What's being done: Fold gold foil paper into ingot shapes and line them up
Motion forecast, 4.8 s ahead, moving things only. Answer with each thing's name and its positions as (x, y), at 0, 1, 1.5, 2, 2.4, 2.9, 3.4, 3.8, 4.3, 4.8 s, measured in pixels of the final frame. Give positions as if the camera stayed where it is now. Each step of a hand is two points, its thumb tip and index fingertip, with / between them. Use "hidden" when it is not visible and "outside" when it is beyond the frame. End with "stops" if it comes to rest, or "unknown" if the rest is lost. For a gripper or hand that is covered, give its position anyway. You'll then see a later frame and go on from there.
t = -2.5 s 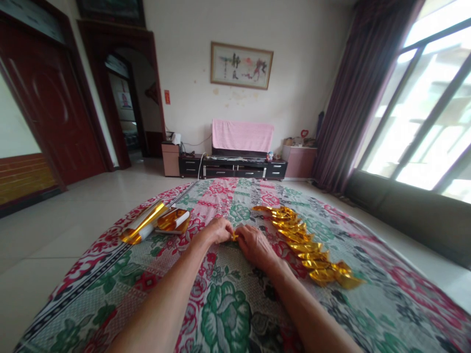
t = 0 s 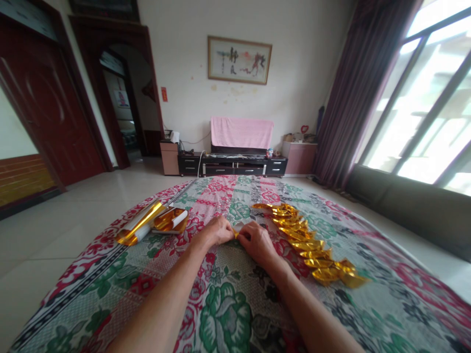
right hand: (243, 236)/(241, 239) (240, 235)/(238, 242) (240, 235)/(240, 242) (242, 234)/(239, 241) (244, 234)/(237, 238) (243, 235)/(236, 235) (252, 228)/(246, 222) (250, 229)/(245, 221) (249, 231)/(244, 230) (250, 230)/(245, 232)

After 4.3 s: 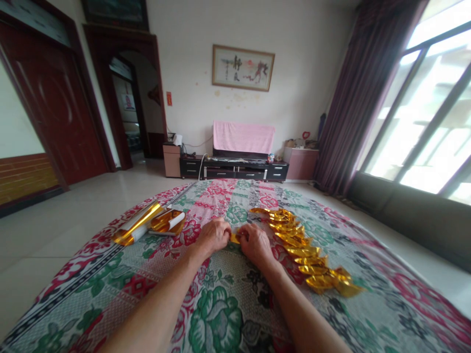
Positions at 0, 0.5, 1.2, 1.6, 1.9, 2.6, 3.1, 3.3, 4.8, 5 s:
left hand: (226, 232)/(230, 235) (231, 237)/(232, 238) (233, 237)/(237, 240) (236, 240)/(239, 239) (239, 241)/(239, 239) (235, 236)/(240, 239) stops
right hand: (245, 235)/(240, 234) (245, 234)/(241, 236) (249, 235)/(239, 233) (251, 238)/(237, 234) (250, 240)/(238, 237) (245, 244)/(239, 241) (243, 244)/(238, 243) (243, 243)/(238, 243) (247, 239)/(240, 241) (248, 236)/(241, 236)

